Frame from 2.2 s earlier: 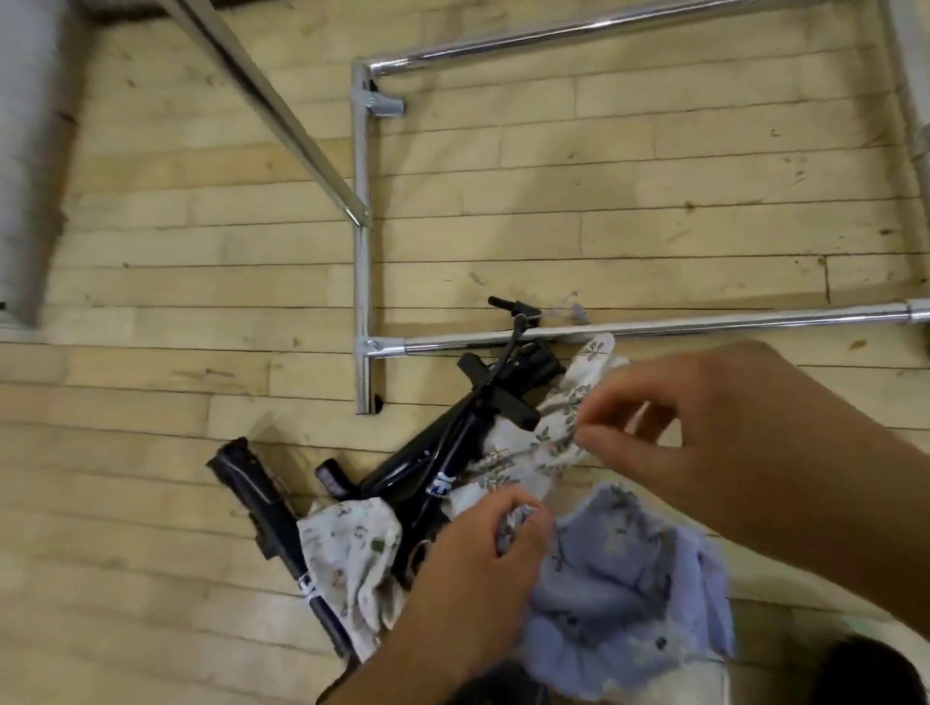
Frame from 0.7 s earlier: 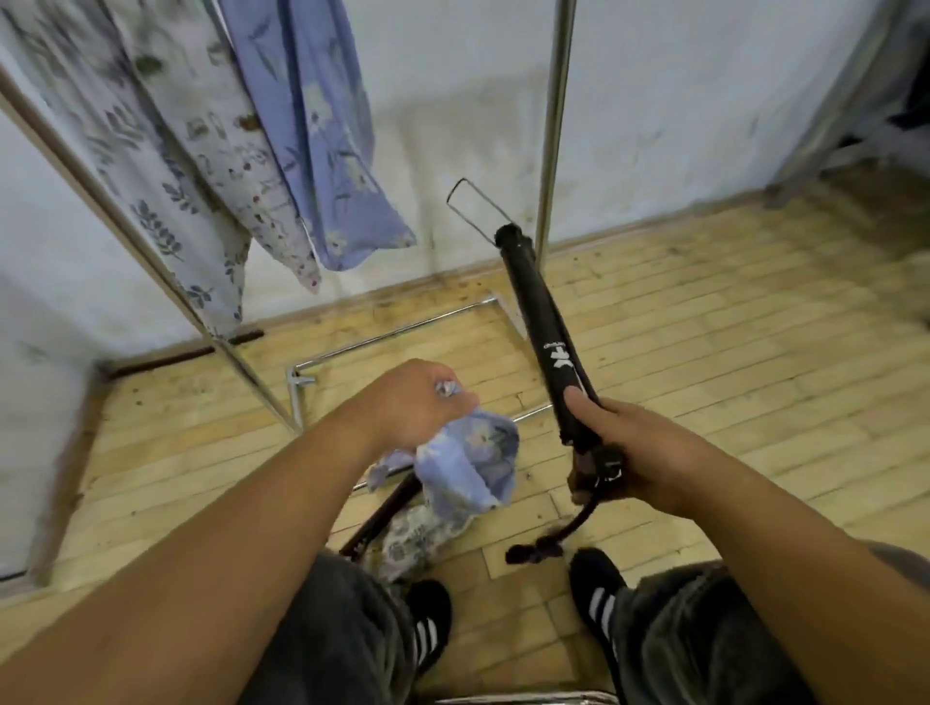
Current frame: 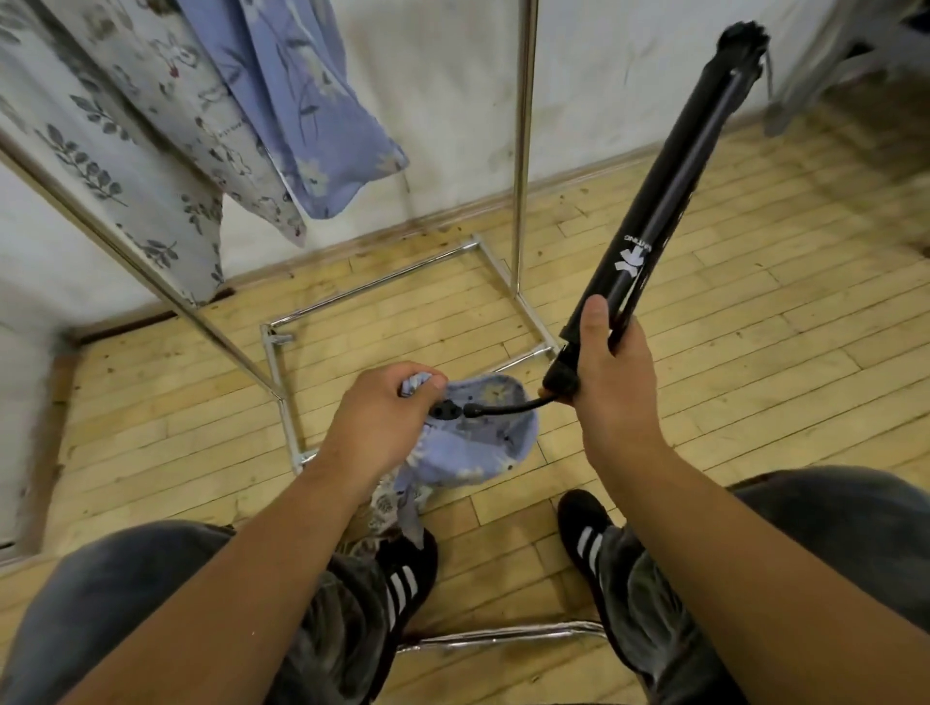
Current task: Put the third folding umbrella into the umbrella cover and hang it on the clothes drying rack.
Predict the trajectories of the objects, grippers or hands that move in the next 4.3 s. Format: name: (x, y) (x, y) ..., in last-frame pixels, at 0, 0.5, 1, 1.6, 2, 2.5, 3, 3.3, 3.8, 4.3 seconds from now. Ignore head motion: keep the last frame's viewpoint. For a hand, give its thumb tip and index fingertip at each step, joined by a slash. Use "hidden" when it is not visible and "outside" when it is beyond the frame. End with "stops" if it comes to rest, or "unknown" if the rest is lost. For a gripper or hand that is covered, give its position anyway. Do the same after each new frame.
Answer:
black hand pump (folding umbrella): (657, 211) (657, 192) (674, 328) (623, 316) (645, 275) (476, 307) (530, 318) (484, 359) (512, 342) (461, 346)
blue floral drawstring cover: (468, 436) (482, 429) (462, 388) (455, 409) (457, 405) (445, 434) (481, 410) (474, 431) (489, 416) (480, 427)
left hand: (437, 371)/(448, 376) (462, 363)/(472, 361) (438, 332)/(460, 334) (436, 323)/(462, 329) (435, 333)/(450, 330) (423, 315)/(447, 316) (452, 327)/(474, 333) (438, 322)/(461, 340) (470, 390)/(494, 344) (469, 310)/(466, 312)
right hand: (595, 297)/(577, 311) (595, 293)/(580, 307) (495, 352)/(504, 347) (495, 345)/(485, 347) (487, 378)/(502, 356) (472, 389)/(479, 307) (480, 371)/(485, 352) (483, 401)/(501, 406) (502, 389)/(503, 361) (549, 393)/(532, 333)

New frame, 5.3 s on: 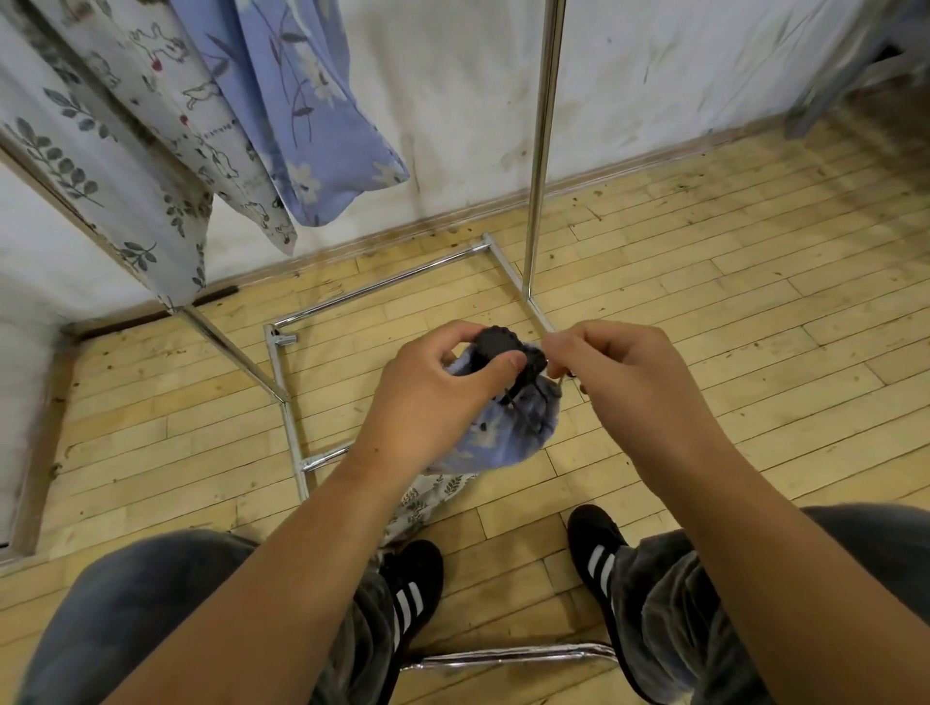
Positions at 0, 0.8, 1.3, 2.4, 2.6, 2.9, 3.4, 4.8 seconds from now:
black hand pump (folding umbrella): (509, 366) (523, 367) (522, 362) (529, 422) (525, 432) (498, 417) hidden hidden
blue floral drawstring cover: (501, 429) (512, 438) (493, 395) (567, 506) (550, 508) (500, 490) (511, 424) (516, 380)
left hand: (519, 351)/(514, 341) (522, 341)/(511, 334) (525, 369)/(515, 333) (468, 324)/(484, 327) (495, 323)/(511, 323) (490, 354)/(507, 337) (511, 376)/(522, 358) (512, 298)/(559, 260)
right hand: (549, 336)/(554, 381) (575, 313)/(552, 343) (535, 354)/(526, 297) (500, 372)/(548, 401) (494, 386)/(541, 410) (499, 355)/(503, 383) (499, 345)/(466, 376) (406, 434)/(431, 389)

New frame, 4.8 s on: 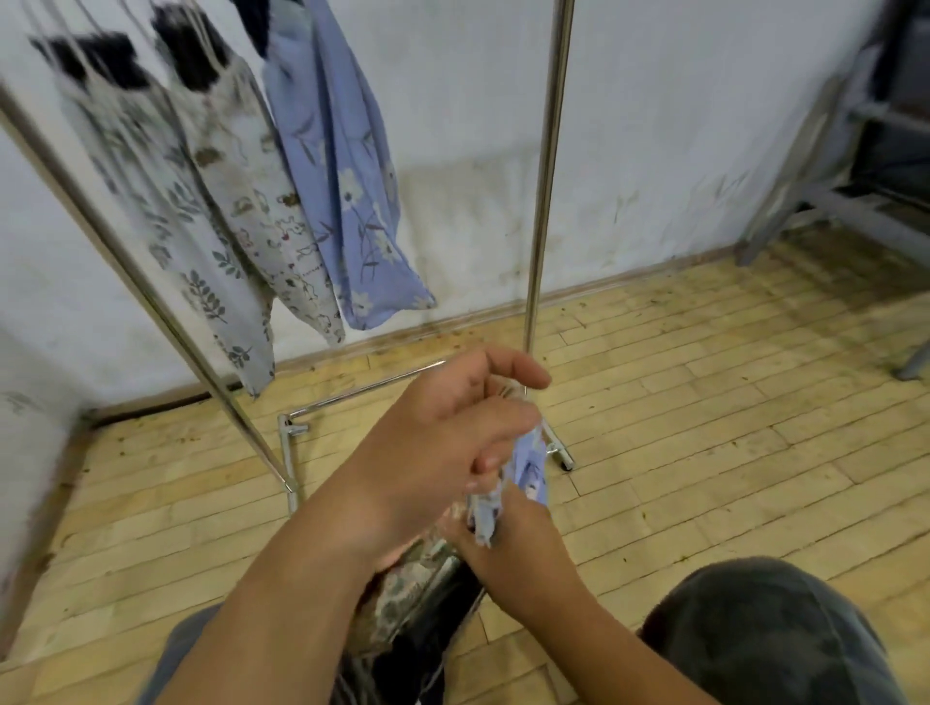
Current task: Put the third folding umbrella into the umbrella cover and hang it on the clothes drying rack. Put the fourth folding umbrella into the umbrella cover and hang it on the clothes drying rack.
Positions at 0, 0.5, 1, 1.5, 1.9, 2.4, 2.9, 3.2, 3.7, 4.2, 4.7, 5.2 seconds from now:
black hand pump (folding umbrella): hidden (471, 341) outside outside outside hidden hidden hidden hidden hidden hidden hidden
blue floral drawstring cover: (520, 472) (469, 468) (484, 230) (424, 200) (449, 250) (449, 250) hidden hidden hidden hidden hidden hidden
white leaf-print drawstring cover: (482, 530) (482, 530) (482, 530) (482, 530) (482, 530) (482, 530) (482, 530) (482, 530) (429, 552) (419, 549) (425, 546) (428, 537)
small metal needle: (522, 534) (522, 534) (522, 534) (522, 534) (522, 534) (522, 534) (522, 534) (521, 528) (487, 513) (444, 494) hidden hidden
left hand: (535, 417)/(560, 398) (555, 137)/(613, 97) outside outside outside (358, 513)/(370, 515) (376, 570)/(370, 555) (364, 604)/(353, 575) (402, 534)/(410, 553) (407, 516)/(398, 514) (400, 520)/(404, 520) (380, 538)/(403, 521)
right hand: (438, 514)/(456, 477) (444, 334)/(443, 246) outside outside (400, 91)/(441, 62) (489, 458)/(499, 462) (521, 533)/(530, 531) (506, 526)/(524, 525) (476, 536)/(469, 532) (446, 486)/(440, 491) (418, 504)/(420, 514) (427, 512)/(420, 510)

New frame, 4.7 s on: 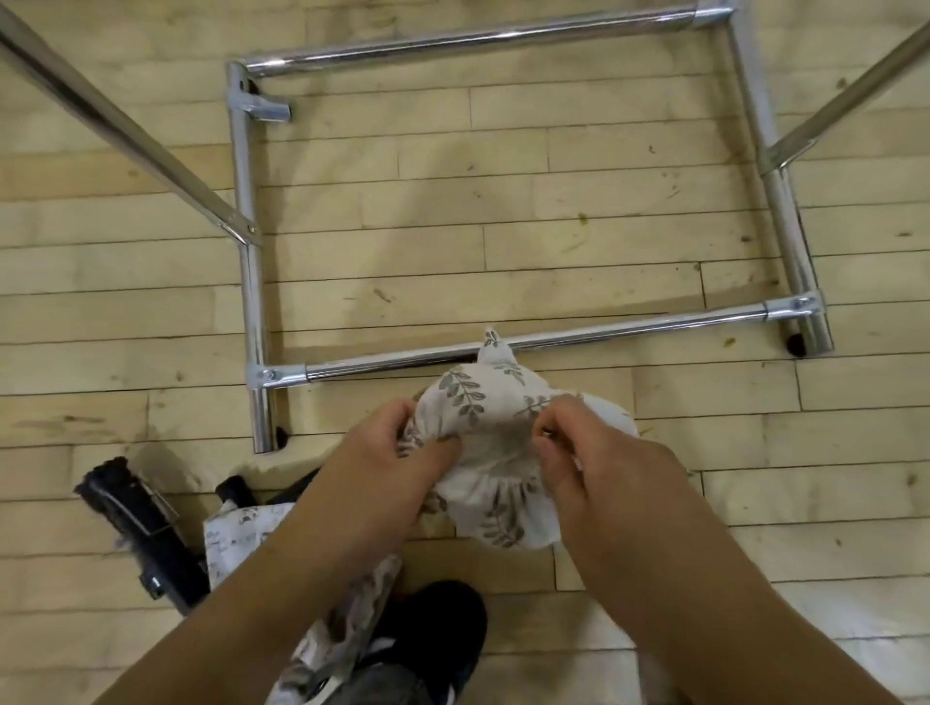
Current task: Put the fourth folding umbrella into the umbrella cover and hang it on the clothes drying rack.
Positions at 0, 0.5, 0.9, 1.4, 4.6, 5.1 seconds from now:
black hand pump (folding umbrella): (295, 490) (295, 490) (295, 490) (362, 381) hidden (337, 321)
white leaf-print drawstring cover: (494, 443) (501, 426) (524, 452) (536, 420) hidden (531, 484)
left hand: (463, 420)/(471, 418) (405, 448)/(472, 441) (413, 402)/(398, 355) (360, 419)/(352, 383) unknown
right hand: (528, 421)/(525, 447) (543, 440)/(519, 415) (567, 448)/(573, 454) (594, 387)/(581, 424) unknown

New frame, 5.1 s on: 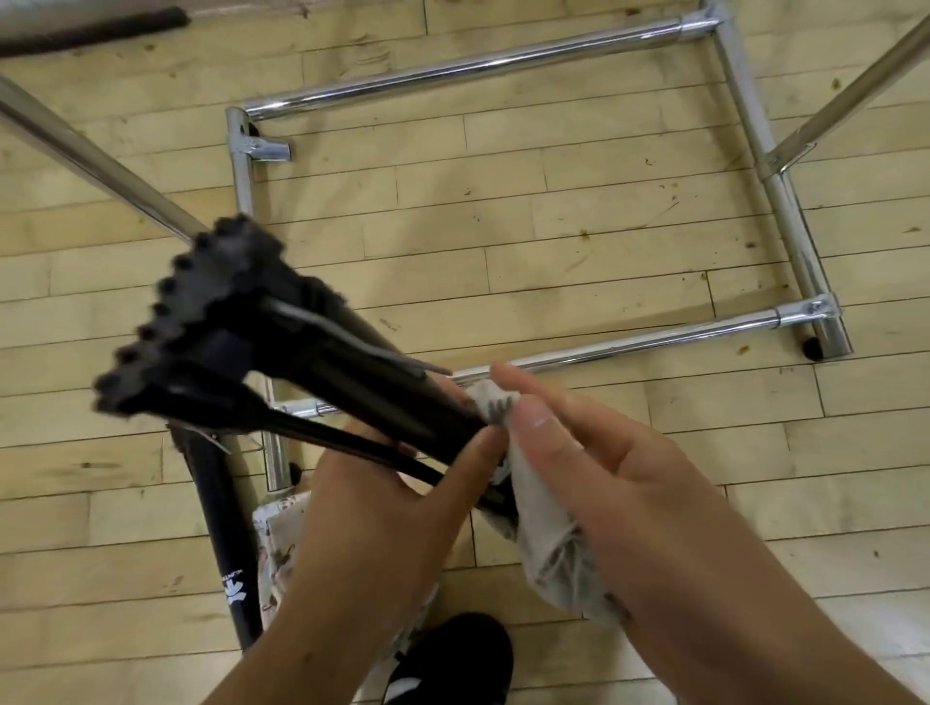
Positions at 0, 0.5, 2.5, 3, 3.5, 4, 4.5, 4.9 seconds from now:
black hand pump (folding umbrella): (341, 371) (687, 270) hidden hidden (545, 412) (532, 379) (479, 511) outside
white leaf-print drawstring cover: (549, 523) (576, 482) (450, 474) (433, 490) (403, 453) (416, 456) (440, 439) outside
left hand: (508, 450)/(481, 409) (547, 499)/(516, 454) (447, 464)/(437, 446) (382, 494)/(360, 487) (281, 434)/(280, 451) (397, 528)/(393, 480) unknown
right hand: (512, 428)/(475, 356) (573, 353)/(579, 338) unknown

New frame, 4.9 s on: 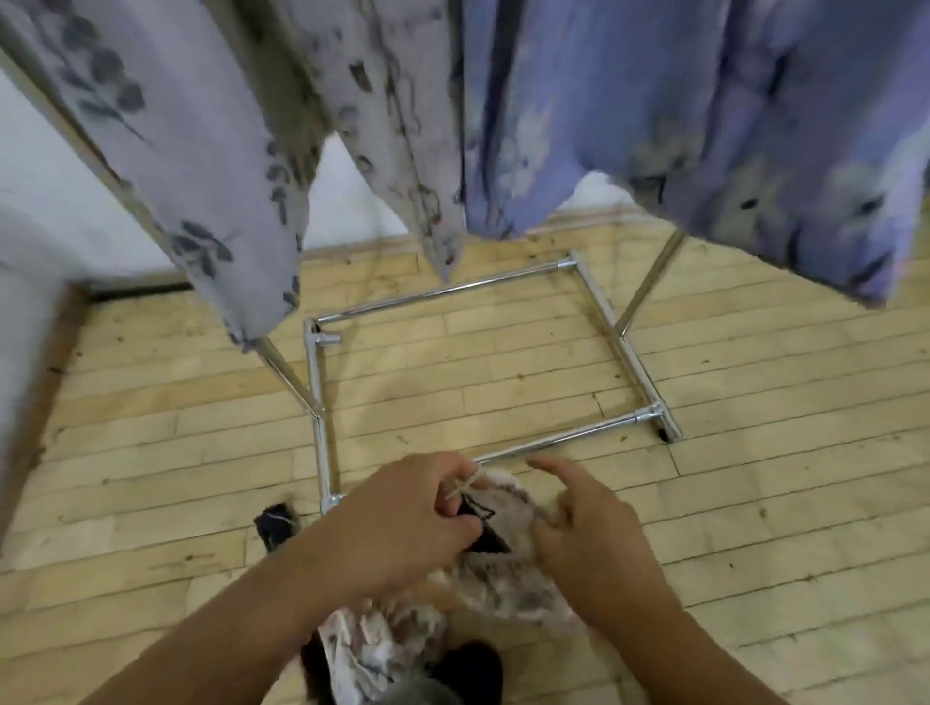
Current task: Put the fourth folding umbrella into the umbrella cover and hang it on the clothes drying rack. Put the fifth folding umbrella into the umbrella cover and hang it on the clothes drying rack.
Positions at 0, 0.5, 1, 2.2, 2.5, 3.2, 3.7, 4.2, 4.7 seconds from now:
black hand pump (folding umbrella): (482, 529) hidden hidden hidden hidden outside outside outside hidden
white leaf-print drawstring cover: (509, 567) (670, 642) outside hidden hidden outside outside outside hidden
left hand: (482, 509)/(497, 479) outside/(894, 637) outside unknown
right hand: (528, 521)/(509, 463) outside outside unknown

